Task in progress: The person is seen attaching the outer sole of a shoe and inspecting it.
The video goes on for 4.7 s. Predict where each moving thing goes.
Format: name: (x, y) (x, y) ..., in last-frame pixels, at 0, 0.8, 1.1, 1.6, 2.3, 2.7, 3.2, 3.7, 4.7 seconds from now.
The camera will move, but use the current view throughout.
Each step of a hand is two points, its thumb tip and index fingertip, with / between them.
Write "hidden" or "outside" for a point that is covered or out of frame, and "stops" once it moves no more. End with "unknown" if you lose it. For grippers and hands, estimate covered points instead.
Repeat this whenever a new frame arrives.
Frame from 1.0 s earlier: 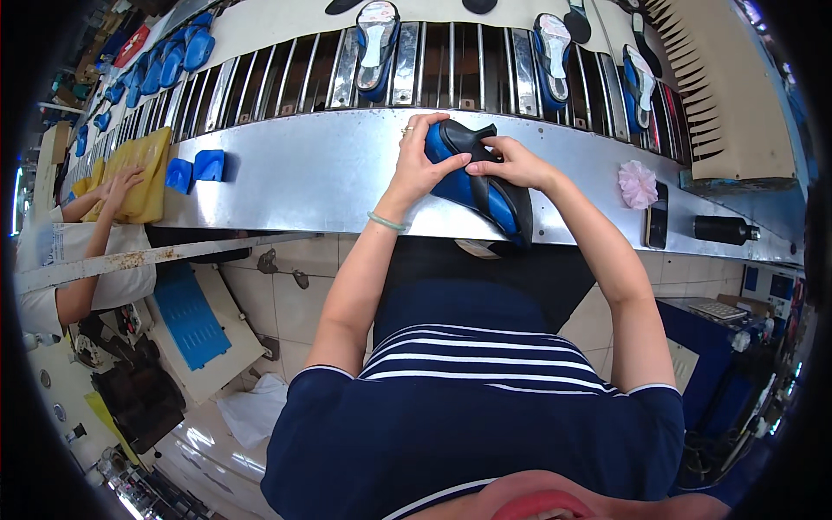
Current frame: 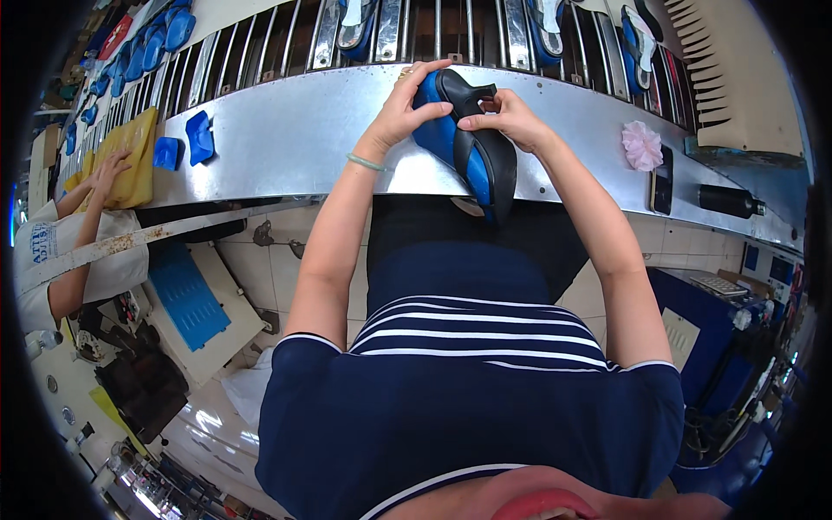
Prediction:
black high-heeled shoe on blue last: (468, 143) (439, 141) (424, 142) (442, 139) (468, 125) (489, 104) (440, 67) (426, 82) (178, 140)
left hand: (449, 106)/(451, 68) (413, 142)/(413, 87) (415, 164)/(392, 94) (432, 142)/(395, 92) (460, 101)/(408, 62) (435, 90)/(428, 66) (432, 119)/(427, 67) (392, 73)/(430, 63) (162, 150)/(173, 131)
right hand: (462, 127)/(464, 106) (442, 169)/(443, 115) (442, 174)/(441, 122) (434, 153)/(442, 109) (461, 130)/(456, 91) (504, 95)/(483, 77) (444, 133)/(473, 38) (464, 155)/(447, 56) (450, 126)/(443, 120)

